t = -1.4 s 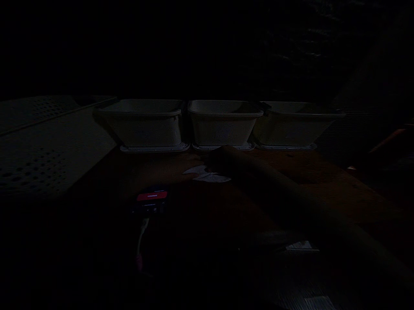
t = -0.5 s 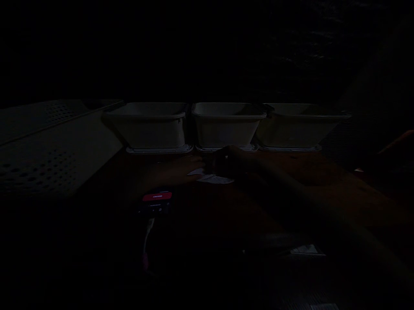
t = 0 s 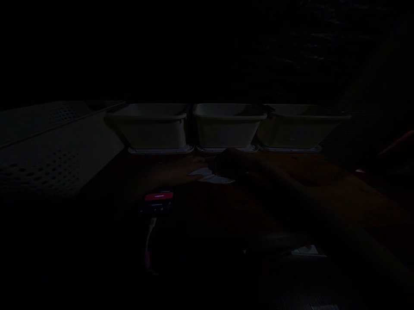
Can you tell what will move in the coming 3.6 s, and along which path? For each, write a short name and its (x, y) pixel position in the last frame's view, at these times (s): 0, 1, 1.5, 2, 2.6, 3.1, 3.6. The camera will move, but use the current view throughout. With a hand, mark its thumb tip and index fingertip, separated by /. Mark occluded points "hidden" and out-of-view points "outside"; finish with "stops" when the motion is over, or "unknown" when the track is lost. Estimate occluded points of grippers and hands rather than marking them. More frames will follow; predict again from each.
small dark brush: (215, 166) (218, 162) (219, 162) (213, 165) (219, 163) (221, 163) (228, 162)
right hand: (219, 172)/(217, 174) (227, 165)/(227, 169) (229, 161)/(224, 164) (217, 169)/(218, 172) (230, 163)/(223, 166) (231, 162)/(225, 165) (238, 161)/(238, 165)

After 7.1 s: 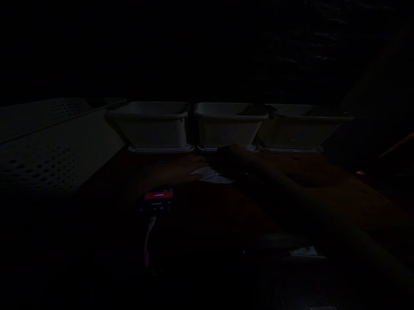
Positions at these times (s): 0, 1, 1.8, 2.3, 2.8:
small dark brush: (215, 161) (216, 160) (218, 161) (222, 160) (224, 161)
right hand: (221, 159)/(220, 160) (222, 156)/(219, 156) (225, 156)/(221, 156) (230, 155)/(227, 157) (232, 154)/(228, 155)

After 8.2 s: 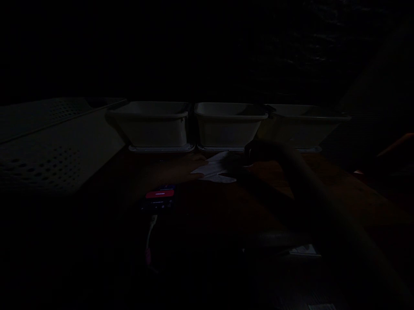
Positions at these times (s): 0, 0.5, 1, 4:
small dark brush: hidden (240, 160) (239, 159) (220, 163)

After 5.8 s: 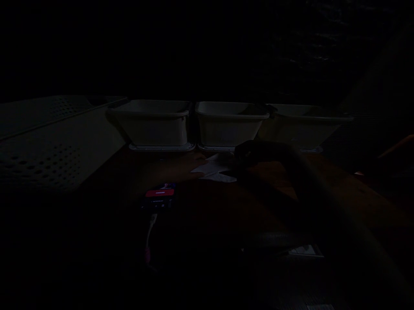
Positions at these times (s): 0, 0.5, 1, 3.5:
small dark brush: (230, 160) (236, 161) (237, 162) (221, 164)
right hand: (243, 163)/(234, 163) (244, 168)/(242, 166) (248, 170)/(241, 167) (234, 169)/(231, 172)

